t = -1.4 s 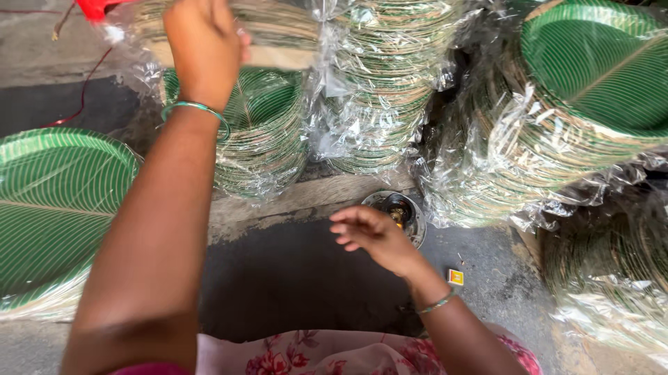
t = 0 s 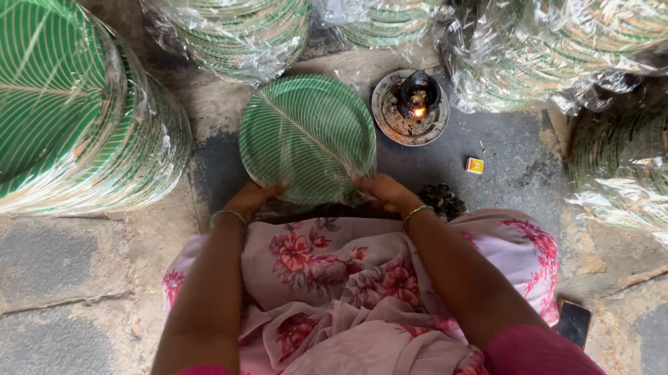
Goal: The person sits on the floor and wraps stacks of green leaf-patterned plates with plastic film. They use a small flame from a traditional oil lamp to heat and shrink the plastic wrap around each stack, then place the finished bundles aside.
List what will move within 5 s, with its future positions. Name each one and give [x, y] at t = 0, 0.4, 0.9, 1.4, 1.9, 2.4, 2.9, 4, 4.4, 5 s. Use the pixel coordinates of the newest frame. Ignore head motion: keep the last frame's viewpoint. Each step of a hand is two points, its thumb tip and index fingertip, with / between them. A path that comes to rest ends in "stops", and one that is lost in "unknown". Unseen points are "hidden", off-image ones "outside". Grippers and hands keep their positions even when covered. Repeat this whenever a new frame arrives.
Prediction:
wrapped bundle of green plates: [307, 140] [311, 136] [355, 219] [333, 111] [364, 171] [368, 169] [358, 170] [362, 172] [350, 172] [311, 137]
left hand: [295, 175]/[282, 176] [278, 175]/[281, 190] [229, 221]/[228, 205] [258, 105]/[260, 96] [336, 99]/[330, 104] [340, 99]/[332, 105] [327, 102]/[329, 99] [326, 167]/[305, 165] [312, 158]/[291, 167] [321, 205]/[303, 163]
right hand: [340, 174]/[359, 179] [371, 163]/[369, 175] [503, 162]/[475, 164] [407, 134]/[400, 136] [413, 128]/[411, 123] [415, 119]/[431, 120] [396, 149]/[394, 134] [418, 120]/[415, 120] [412, 125]/[409, 125] [372, 151]/[375, 135]

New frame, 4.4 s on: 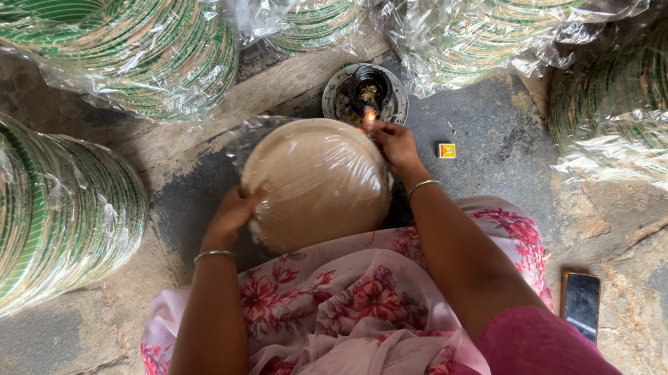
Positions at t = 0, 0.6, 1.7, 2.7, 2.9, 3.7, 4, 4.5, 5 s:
wrapped bundle of green plates: [316, 185] [265, 161] [268, 154] [282, 53] [304, 176] [336, 187] [308, 199] [322, 213] [341, 184]
left hand: [271, 184]/[257, 193] [285, 233]/[257, 195] [218, 219]/[212, 220] [187, 169]/[182, 153] [213, 151]/[207, 140] [266, 146]/[265, 150] [228, 144]/[233, 144] [283, 144]/[279, 141] [301, 197]/[277, 184]
right hand: [369, 124]/[367, 124] [333, 162]/[335, 140] [338, 193]/[341, 196] [379, 139]/[370, 142] [376, 127]/[370, 130] [380, 120]/[390, 114] [360, 163]/[350, 144] [331, 165]/[327, 161] [378, 121]/[376, 120]

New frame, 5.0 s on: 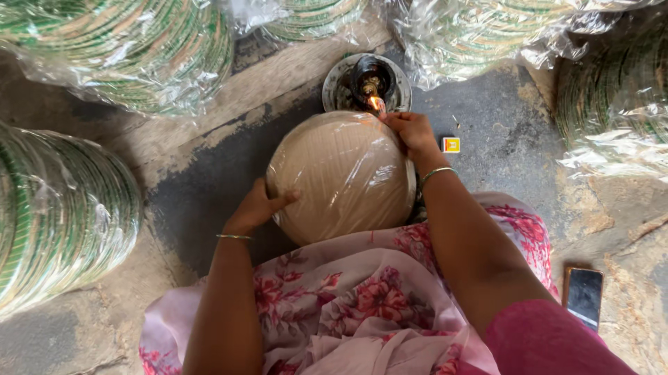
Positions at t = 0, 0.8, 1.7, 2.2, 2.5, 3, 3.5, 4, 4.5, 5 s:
wrapped bundle of green plates: [341, 177] [232, 179] outside stops
wrapped bundle of green plates: hidden hidden outside outside outside [235, 188] [249, 166] [247, 171] [253, 170] [291, 44]
left hand: [301, 192]/[276, 177] [189, 238]/[184, 253] [104, 210]/[65, 196] outside unknown
right hand: [379, 112]/[377, 111] [363, 144]/[332, 102] [141, 171]/[107, 131] [379, 112]/[368, 101] [321, 125]/[316, 85] [355, 87]/[350, 87] [338, 177]/[345, 159] [316, 185]/[331, 201] [343, 178]/[345, 174] [353, 97]/[348, 110]

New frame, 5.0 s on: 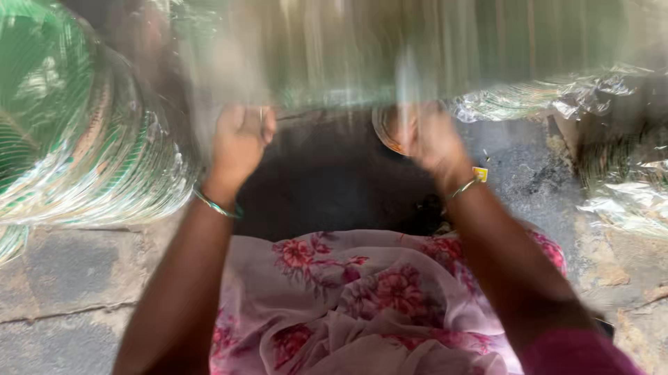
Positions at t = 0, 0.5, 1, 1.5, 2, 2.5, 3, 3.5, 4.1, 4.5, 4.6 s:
wrapped bundle of green plates: [386, 47] [346, 179] [371, 179] [364, 179] [379, 193] [375, 188] [367, 182] [335, 160] [307, 152] [316, 163] [330, 205]
left hand: [260, 99]/[267, 101] [294, 132]/[289, 134] [343, 119]/[334, 124] [318, 119]/[312, 127] [349, 153]/[344, 150] [299, 159]/[300, 177] [323, 181]/[305, 178] [297, 194]/[261, 150] [254, 196]/[243, 187] [243, 206]/[242, 209] [213, 222]/[216, 211]
right hand: [409, 109]/[403, 119] [390, 152]/[393, 148] [416, 138]/[430, 137] [407, 139]/[416, 135] [370, 162]/[367, 155] [417, 133]/[411, 137] [413, 135]/[412, 140] [396, 166]/[396, 148] [348, 213]/[352, 217] [400, 211]/[391, 202] [459, 200]/[437, 184]

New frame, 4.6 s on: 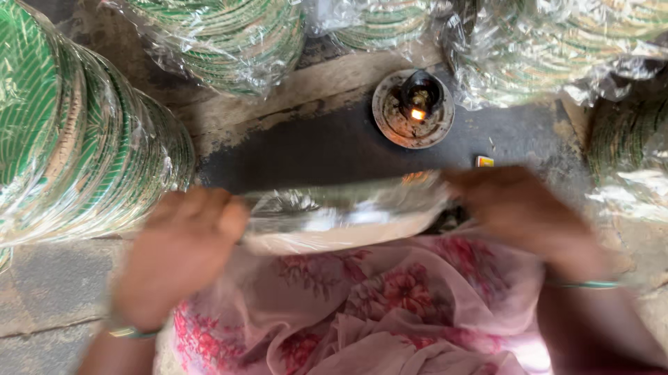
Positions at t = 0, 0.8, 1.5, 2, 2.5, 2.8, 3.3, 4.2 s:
wrapped bundle of green plates: [339, 214] [351, 177] [374, 176] [354, 185] [370, 194] [383, 181] [359, 163] outside
left hand: [212, 232]/[215, 221] [279, 126]/[276, 129] [312, 132]/[306, 136] [296, 132]/[302, 128] [333, 130]/[323, 138] [334, 178]/[325, 190] [309, 159]/[286, 139] [18, 191]/outside
right hand: [470, 195]/[447, 180] [402, 137]/[400, 135] [421, 124]/[434, 123] [394, 165]/[384, 147] [387, 144]/[385, 140] [423, 125]/[418, 128] [422, 137]/[413, 127] [45, 123]/[4, 61]

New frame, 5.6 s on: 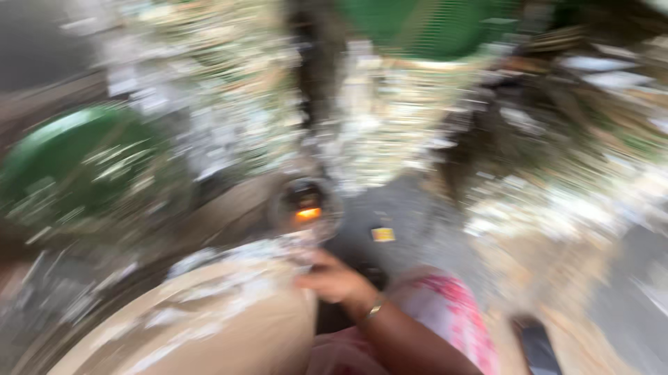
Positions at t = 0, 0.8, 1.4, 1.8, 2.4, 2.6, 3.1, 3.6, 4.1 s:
wrapped bundle of green plates: [183, 328] [218, 270] [220, 274] [220, 274] [286, 353] [217, 172] [271, 287] [289, 283] [263, 289]
right hand: [293, 282]/[273, 252] [317, 302]/[319, 280] [281, 290]/[301, 298] [288, 279]/[289, 291] [315, 220]/[308, 217] [287, 239]/[285, 248] [306, 228]/[303, 226] [322, 223]/[331, 220] [307, 247]/[305, 228]

